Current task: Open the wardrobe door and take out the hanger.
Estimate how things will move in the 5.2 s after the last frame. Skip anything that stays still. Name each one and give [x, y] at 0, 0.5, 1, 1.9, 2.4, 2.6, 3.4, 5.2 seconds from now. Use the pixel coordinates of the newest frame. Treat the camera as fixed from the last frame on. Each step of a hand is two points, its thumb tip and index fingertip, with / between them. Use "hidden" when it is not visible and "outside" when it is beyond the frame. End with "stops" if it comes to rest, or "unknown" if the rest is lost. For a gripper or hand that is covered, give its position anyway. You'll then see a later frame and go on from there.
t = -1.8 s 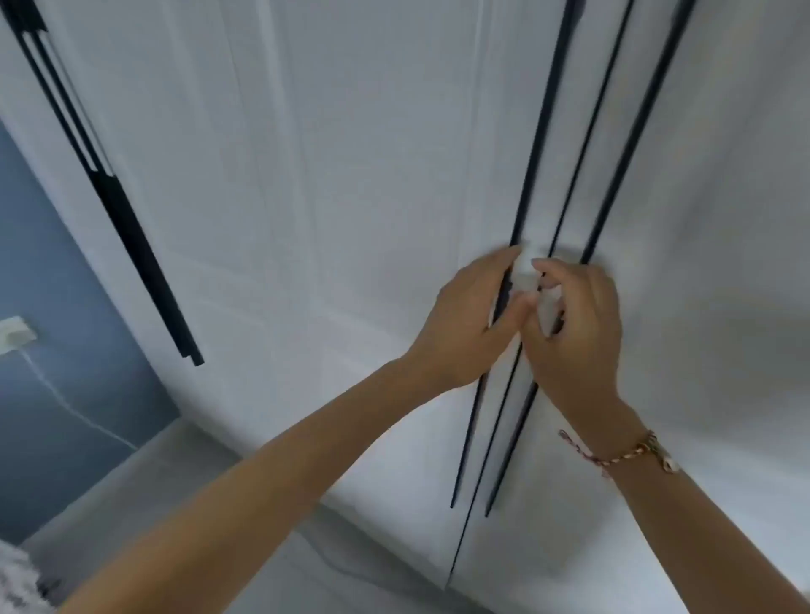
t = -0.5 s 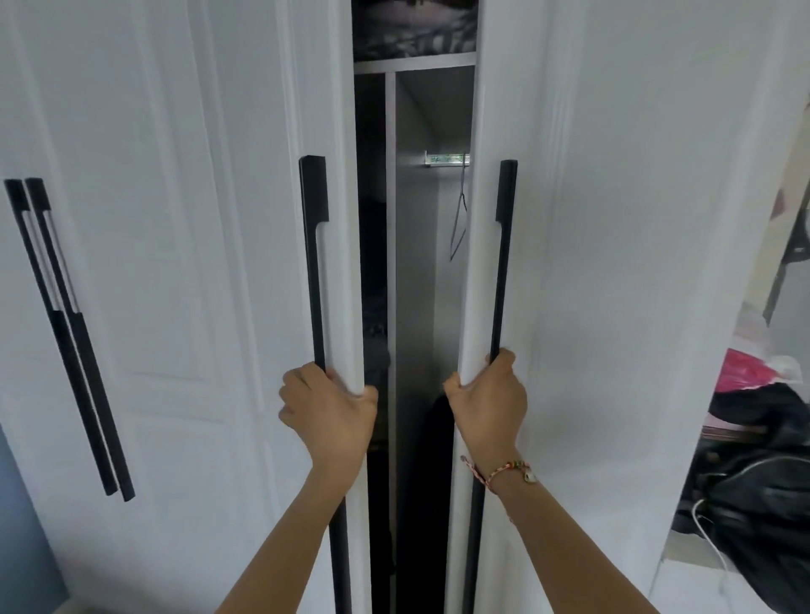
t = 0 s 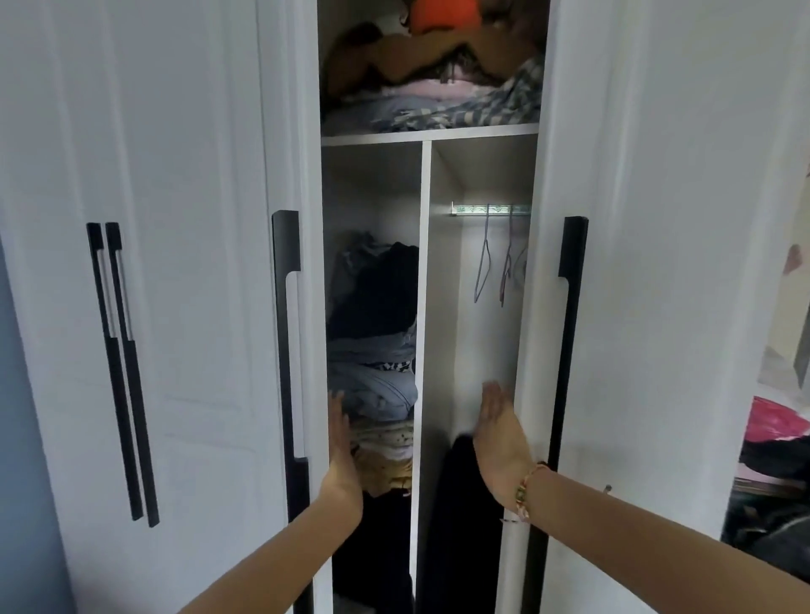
left wardrobe door (white outside, lilac inside): [294, 317] [223, 362] [279, 275] stops
right wardrobe door (white outside, lilac inside): [645, 317] [657, 371] [718, 374] [794, 274] [794, 274] [794, 274] hidden hidden
blue-violet wire hanger: hidden hidden hidden [558, 266] [558, 266] [558, 266] [556, 266] [530, 251]
left hand: [346, 478]/[358, 408] [341, 495]/[322, 442] [502, 449]/[479, 403] [534, 342]/[503, 308] [504, 296]/[483, 271] [505, 268]/[483, 248] [505, 256]/[478, 264] unknown
right hand: [493, 455]/[485, 413] [497, 504]/[527, 490] [541, 423]/[597, 395] [581, 365]/[605, 331] [562, 312]/[573, 294] [570, 276]/[584, 263] [530, 258]/[528, 269] [479, 249]/[473, 238]

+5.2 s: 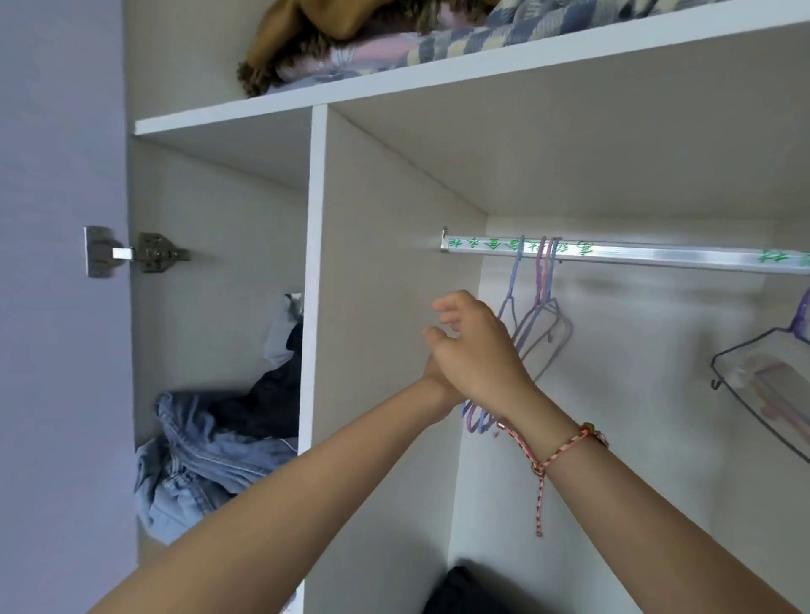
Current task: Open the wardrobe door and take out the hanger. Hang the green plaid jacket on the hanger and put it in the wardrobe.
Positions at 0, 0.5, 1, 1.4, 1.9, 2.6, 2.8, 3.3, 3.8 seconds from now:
light blue wire hanger: hidden hidden [415, 334] outside hidden hidden hidden hidden hidden
right hand: [430, 326]/[428, 301] [440, 309]/[448, 299] [377, 345]/[379, 347] outside unknown

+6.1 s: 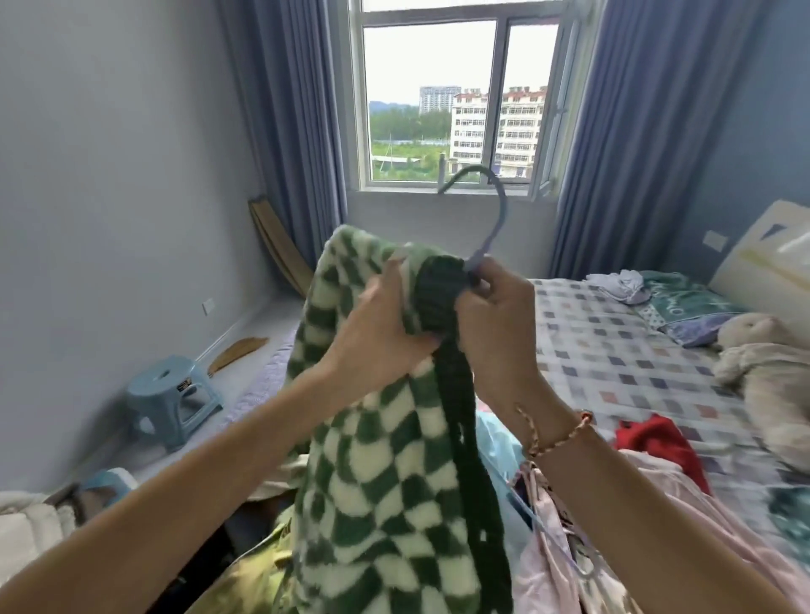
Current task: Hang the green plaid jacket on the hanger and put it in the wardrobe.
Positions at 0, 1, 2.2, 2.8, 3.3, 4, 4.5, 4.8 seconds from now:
light blue wire hanger: [468, 348] [480, 446] [399, 360] [392, 197] [479, 278] [583, 319] [567, 328] [572, 375]
green and white plaid jacket: [386, 456] [388, 548] [414, 489] [422, 388] [477, 441] [512, 482] [531, 484] [584, 523]
left hand: [435, 315]/[417, 252] [383, 464]/[389, 411] [358, 325]/[339, 324] [323, 153]/[308, 191] [434, 267]/[414, 273] [495, 293]/[446, 324] [474, 268]/[419, 284] [488, 269]/[461, 278]
right hand: [457, 278]/[444, 279] [429, 391]/[453, 414] [562, 311]/[565, 330] [580, 187]/[594, 157] [512, 274]/[522, 286] [576, 302]/[582, 298] [619, 290]/[601, 254] [597, 151]/[601, 217]

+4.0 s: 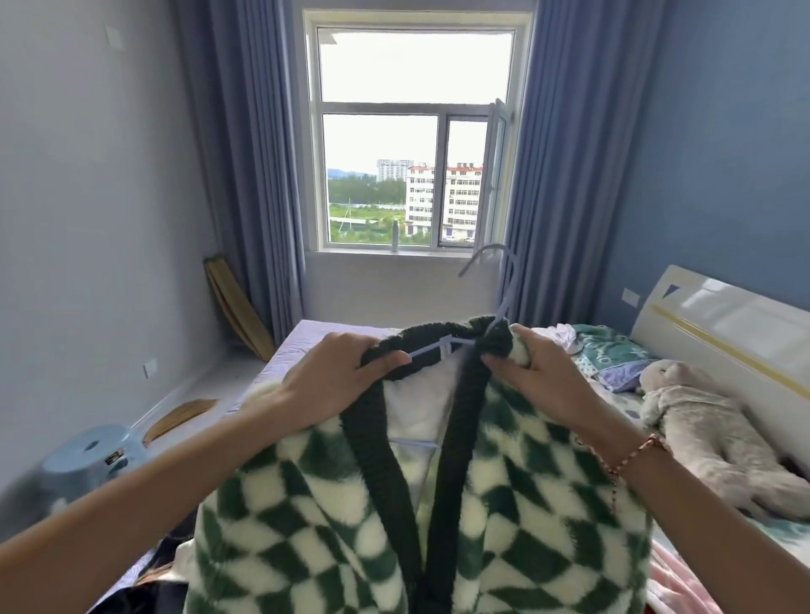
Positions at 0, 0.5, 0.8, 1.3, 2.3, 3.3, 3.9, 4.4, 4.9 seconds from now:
light blue wire hanger: [481, 367] [468, 374] [466, 410] [494, 385] [455, 155] outside hidden hidden hidden
green and white plaid jacket: [418, 494] [424, 490] [450, 507] [470, 508] [432, 385] outside hidden hidden hidden
left hand: [410, 349]/[378, 375] [393, 330]/[356, 343] [403, 331]/[388, 337] [441, 355]/[415, 354] [388, 109]/[368, 122] outside unknown
right hand: [478, 354]/[484, 351] [499, 345]/[492, 317] [472, 250]/[476, 294] [497, 219]/[500, 259] [674, 234]/[657, 237] outside unknown

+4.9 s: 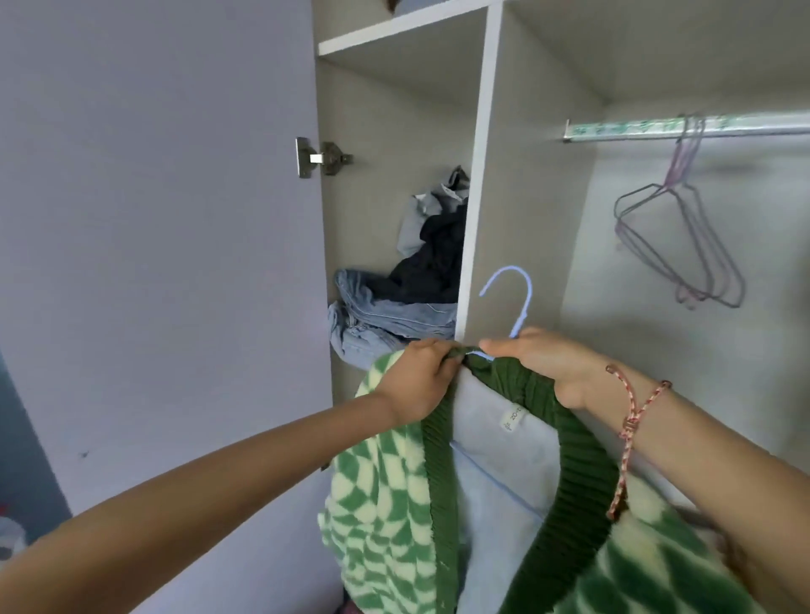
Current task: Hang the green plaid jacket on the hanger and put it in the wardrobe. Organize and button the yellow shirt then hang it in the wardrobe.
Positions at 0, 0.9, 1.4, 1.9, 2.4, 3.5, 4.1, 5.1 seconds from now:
light blue wire hanger: [500, 399] [641, 218] [605, 157] [608, 155] [603, 169] hidden hidden hidden
green and white plaid jacket: [494, 506] [616, 367] [574, 291] [577, 268] [568, 291] hidden hidden hidden
left hand: [449, 356]/[456, 354] [606, 220]/[612, 232] [596, 232]/[584, 224] [571, 211]/[562, 223] [558, 228]/[545, 231] [47, 455]/[63, 456] unknown
right hand: [472, 342]/[468, 347] [631, 198]/[634, 199] [599, 151]/[598, 141] [604, 159]/[597, 168] [597, 185]/[592, 185] [118, 387]/[127, 401] outside unknown

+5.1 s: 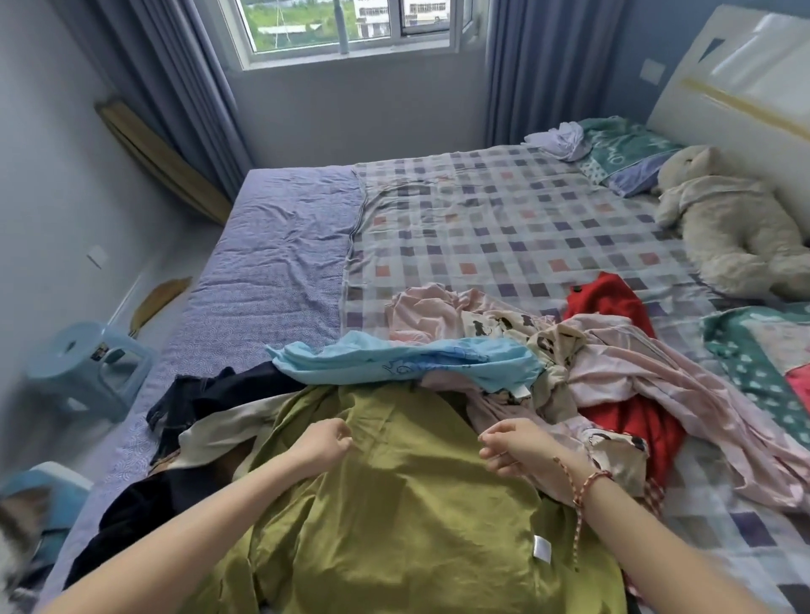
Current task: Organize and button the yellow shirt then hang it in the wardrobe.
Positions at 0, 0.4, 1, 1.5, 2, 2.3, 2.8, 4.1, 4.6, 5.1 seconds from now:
olive-yellow shirt: [405, 506] [405, 506] [398, 497] [373, 497] [366, 517] [409, 530] [471, 493] [412, 476] [407, 460] [403, 447]
left hand: [349, 435]/[349, 433] [347, 461]/[339, 445] [383, 432]/[373, 414] [423, 438]/[399, 447] [468, 538]/[466, 542] [393, 454]/[386, 438] [439, 406]/[424, 419] [233, 387]/[241, 380] unknown
right hand: [484, 439]/[482, 444] [463, 444]/[478, 433] [474, 436]/[474, 445] [412, 505]/[423, 521] [440, 443]/[425, 469] [446, 431]/[433, 424] [596, 322]/[614, 327] [610, 358]/[605, 371] unknown

